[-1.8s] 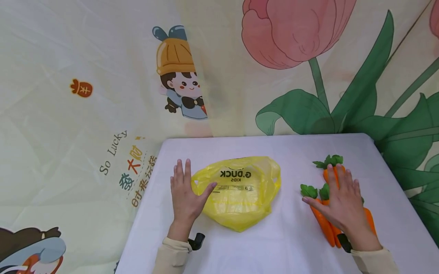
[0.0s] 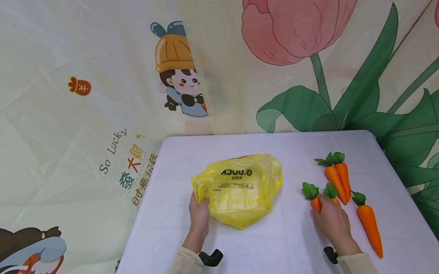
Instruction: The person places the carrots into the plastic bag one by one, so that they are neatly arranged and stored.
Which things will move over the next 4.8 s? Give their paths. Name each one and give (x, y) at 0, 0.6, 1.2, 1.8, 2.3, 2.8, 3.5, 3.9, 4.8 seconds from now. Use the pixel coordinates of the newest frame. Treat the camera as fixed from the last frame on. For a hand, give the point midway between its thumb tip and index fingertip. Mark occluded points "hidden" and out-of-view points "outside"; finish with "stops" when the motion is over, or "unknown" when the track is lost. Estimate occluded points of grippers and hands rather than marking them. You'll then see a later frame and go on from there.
orange toy carrot: (318, 209) (315, 212) (291, 233) (259, 227) (230, 194) (224, 186) (222, 195) (222, 196) (234, 182)
right hand: (303, 201) (302, 208) (275, 232) (243, 224) (219, 183) (217, 176) (211, 190) (211, 191) (223, 177)

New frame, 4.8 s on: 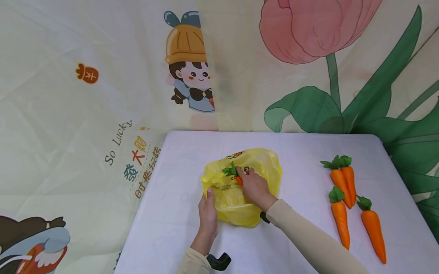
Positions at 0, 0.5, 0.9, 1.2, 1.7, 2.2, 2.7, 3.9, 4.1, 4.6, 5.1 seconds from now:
orange toy carrot: (239, 180) (238, 189) (227, 188) stops
orange toy carrot: (340, 218) (340, 218) (340, 218) (340, 218) (340, 218) (340, 218) (340, 218) (340, 218) (340, 218) (338, 215) (324, 215)
right hand: (228, 174) (229, 178) (222, 179) (220, 187) (217, 191) (221, 182) (255, 199) (330, 209) (327, 209) (323, 213) (307, 213)

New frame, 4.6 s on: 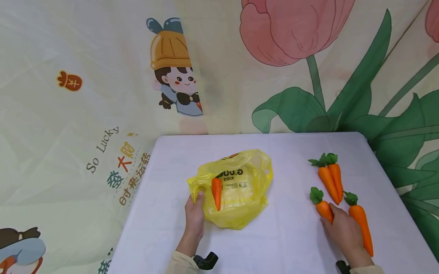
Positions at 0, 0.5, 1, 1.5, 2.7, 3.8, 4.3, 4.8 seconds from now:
orange toy carrot: (325, 212) (311, 212) (285, 210) (253, 207) (223, 177) (229, 192) (234, 193) (230, 192)
right hand: (313, 211) (297, 212) (270, 209) (237, 206) (213, 169) (219, 191) (225, 191) (222, 187)

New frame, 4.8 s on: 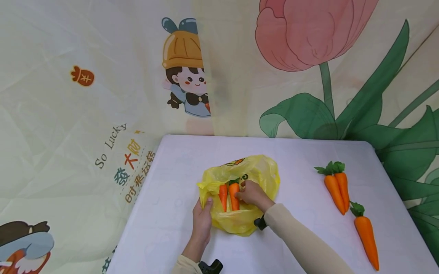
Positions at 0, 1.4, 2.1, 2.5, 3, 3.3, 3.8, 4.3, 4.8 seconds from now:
orange toy carrot: (366, 237) (366, 237) (366, 237) (366, 237) (366, 237) (368, 232) (370, 234) (357, 230) (334, 224)
right hand: (227, 189) (223, 187) (274, 194) (333, 206) (355, 222) (352, 230) (357, 234) (341, 229) (319, 224)

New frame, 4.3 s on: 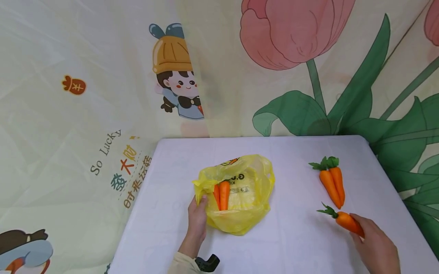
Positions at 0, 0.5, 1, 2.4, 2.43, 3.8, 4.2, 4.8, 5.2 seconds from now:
orange toy carrot: (349, 223) (326, 218) (302, 214) (236, 186) (235, 185) (235, 195) (244, 194) (239, 197) (235, 196)
right hand: (337, 223) (314, 219) (287, 212) (226, 178) (225, 177) (225, 197) (233, 192) (229, 191) (227, 190)

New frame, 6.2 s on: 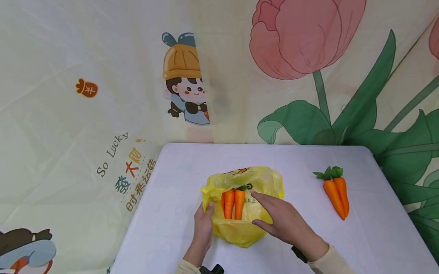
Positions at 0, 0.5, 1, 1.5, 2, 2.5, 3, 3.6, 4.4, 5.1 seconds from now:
orange toy carrot: (333, 195) (333, 195) (333, 195) (333, 195) (326, 188) (325, 192) (318, 200) (308, 197) (269, 195) (240, 195)
right hand: (240, 206) (279, 187) (308, 181) (311, 187) (313, 189) (313, 193) (304, 193) (291, 186) (255, 181) (230, 183)

